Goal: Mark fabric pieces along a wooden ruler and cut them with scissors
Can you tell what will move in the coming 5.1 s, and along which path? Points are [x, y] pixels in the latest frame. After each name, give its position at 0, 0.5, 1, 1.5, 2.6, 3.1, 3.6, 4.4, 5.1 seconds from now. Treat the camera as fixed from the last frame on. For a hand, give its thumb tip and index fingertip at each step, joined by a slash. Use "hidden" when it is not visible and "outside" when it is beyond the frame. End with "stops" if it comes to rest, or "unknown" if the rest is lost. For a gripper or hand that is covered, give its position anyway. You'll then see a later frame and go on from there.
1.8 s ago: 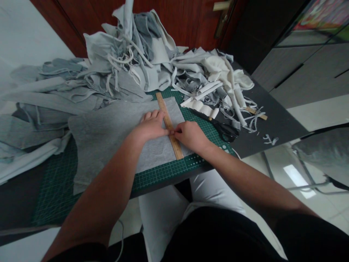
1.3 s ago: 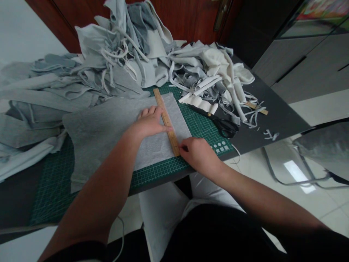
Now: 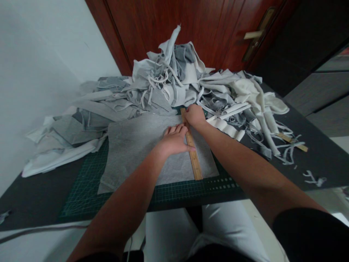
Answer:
right hand: [188, 112]/[187, 113] [188, 114]/[188, 114] [192, 133]/[193, 133] [206, 170]/[201, 172] [196, 128]/[195, 129] [189, 113]/[188, 113] [189, 113]/[189, 113] [199, 149]/[197, 151] [210, 182]/[205, 184]

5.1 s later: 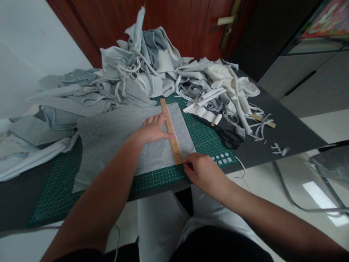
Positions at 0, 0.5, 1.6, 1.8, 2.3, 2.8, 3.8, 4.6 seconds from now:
wooden ruler: [171, 130] [171, 130] [171, 130] [171, 130] [171, 130] [171, 130] [171, 130] [150, 132]
small pink tailor's chalk: [184, 164] hidden hidden hidden hidden hidden [174, 105] hidden
left hand: [174, 137]/[168, 118] [173, 137]/[167, 121] [172, 137]/[166, 123] [171, 137]/[166, 122] [172, 137]/[167, 119] [172, 137]/[167, 119] [173, 137]/[168, 120] [158, 125]/[161, 121]
right hand: [188, 166]/[184, 169] [170, 112]/[170, 113] [167, 110]/[168, 110] [169, 117]/[171, 119] [176, 139]/[176, 141] [173, 139]/[176, 141] [175, 108]/[173, 108] [168, 99]/[167, 99]

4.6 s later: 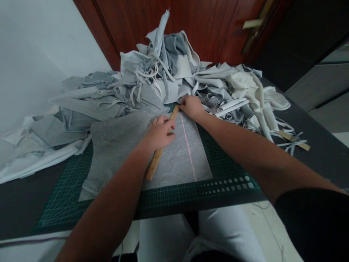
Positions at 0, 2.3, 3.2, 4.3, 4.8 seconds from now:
wooden ruler: [162, 142] [171, 138] stops
black scissors: hidden [265, 234] [233, 242] hidden [223, 235]
flat grey fabric piece: [137, 148] [137, 148] [137, 148] [137, 148] [143, 143]
left hand: [172, 134]/[174, 129] [189, 149]/[194, 139] [190, 149]/[191, 140] [186, 164]/[183, 147] [188, 170]/[187, 150]
right hand: [183, 106]/[182, 106] outside outside unknown

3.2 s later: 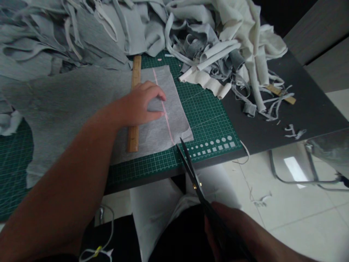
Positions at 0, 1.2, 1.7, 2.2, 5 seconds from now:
black scissors: [204, 202] hidden [198, 196] [201, 194] hidden
flat grey fabric piece: [93, 116] [93, 116] [99, 113] [100, 114] [103, 122]
left hand: [163, 114]/[164, 103] [160, 133]/[154, 113] [163, 140]/[160, 116] [171, 125]/[158, 117] [172, 150]/[176, 149]

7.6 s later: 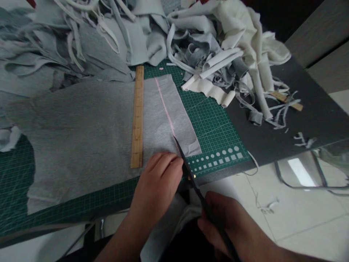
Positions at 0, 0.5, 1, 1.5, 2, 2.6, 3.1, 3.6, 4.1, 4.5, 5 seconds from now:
black scissors: [197, 191] [197, 188] [196, 183] [194, 181] [191, 179] [191, 177] [190, 176] [190, 174] [186, 168] [184, 163] [182, 160]
left hand: [180, 166]/[184, 163] [179, 165]/[185, 163] [180, 165]/[185, 163] [180, 166]/[184, 165] [177, 166]/[183, 167] [173, 160]/[177, 149] [175, 162]/[179, 161] [175, 163]/[180, 162] [175, 165]/[181, 162] [173, 166]/[181, 164] [173, 168]/[181, 164]
right hand: [189, 229]/[203, 223] [192, 220]/[205, 220] [195, 214]/[204, 213] [189, 215]/[202, 212] [188, 209]/[196, 209] [186, 210]/[196, 208] [184, 204]/[194, 206] [185, 201]/[193, 203] [179, 194]/[188, 196] [174, 190]/[187, 191] [170, 189]/[187, 188]

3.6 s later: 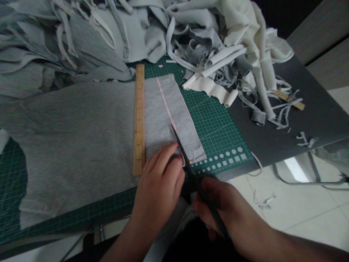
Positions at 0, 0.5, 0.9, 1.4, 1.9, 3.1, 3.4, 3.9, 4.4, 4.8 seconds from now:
black scissors: [194, 178] [190, 171] [189, 167] [187, 164] [187, 161] [182, 155] [181, 153] [181, 148] [181, 144] [181, 142]
left hand: [178, 167]/[183, 165] [178, 168]/[185, 165] [177, 170]/[185, 167] [176, 171]/[185, 168] [176, 172]/[185, 167] [177, 173]/[184, 171] [178, 172]/[184, 171] [178, 172]/[183, 176] stops
right hand: [190, 206]/[199, 208] [184, 200]/[193, 201] [180, 197]/[192, 196] [176, 196]/[192, 193] [183, 190]/[191, 189] [178, 181]/[186, 184] [172, 183]/[185, 181] [177, 173]/[181, 176] [173, 167]/[185, 174] [173, 162]/[185, 170]

